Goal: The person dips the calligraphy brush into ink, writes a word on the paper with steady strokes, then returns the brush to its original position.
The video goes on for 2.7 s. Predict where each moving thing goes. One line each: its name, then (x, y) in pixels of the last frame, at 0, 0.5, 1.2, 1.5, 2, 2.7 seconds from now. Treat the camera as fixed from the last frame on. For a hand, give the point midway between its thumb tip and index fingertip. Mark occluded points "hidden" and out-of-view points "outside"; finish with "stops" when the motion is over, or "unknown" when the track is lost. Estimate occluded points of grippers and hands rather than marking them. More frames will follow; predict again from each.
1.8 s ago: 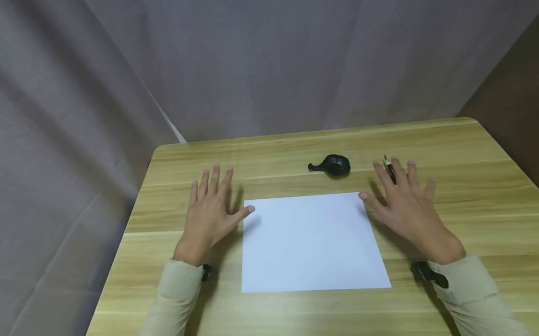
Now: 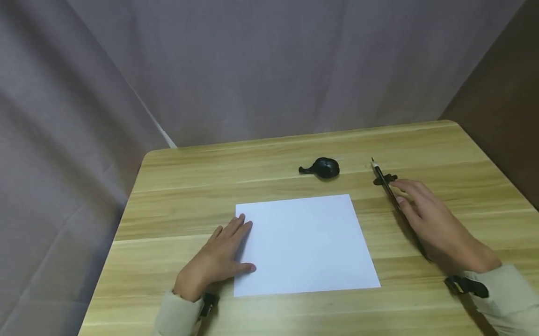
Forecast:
dark calligraphy brush: (399, 209) (399, 209) (399, 209) (398, 210) (391, 211) (375, 205)
right hand: (402, 190) (400, 199) (403, 199) (399, 199) (399, 200) (383, 191)

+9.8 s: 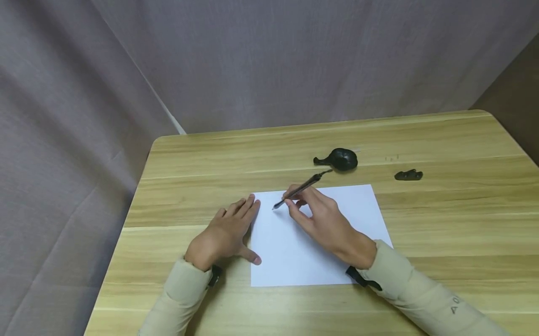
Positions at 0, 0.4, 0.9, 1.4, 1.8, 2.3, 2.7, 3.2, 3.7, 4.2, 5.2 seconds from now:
dark calligraphy brush: (297, 191) (298, 194) (299, 200) (300, 215) (301, 219) (302, 218) (302, 215) (307, 204) (302, 198) (301, 199) (311, 211)
right hand: (295, 199) (295, 201) (297, 208) (297, 222) (296, 224) (298, 225) (300, 222) (303, 212) (298, 206) (299, 206) (307, 220)

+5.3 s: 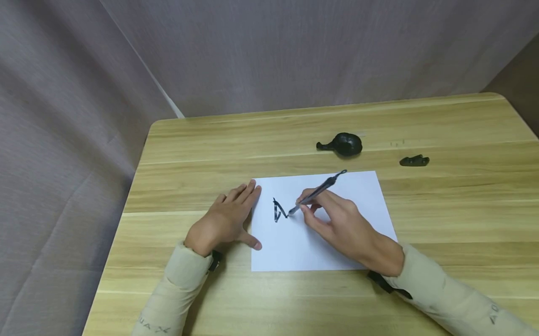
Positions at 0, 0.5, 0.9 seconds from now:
dark calligraphy brush: (312, 196) (309, 179) (316, 173)
right hand: (310, 204) (307, 188) (313, 180)

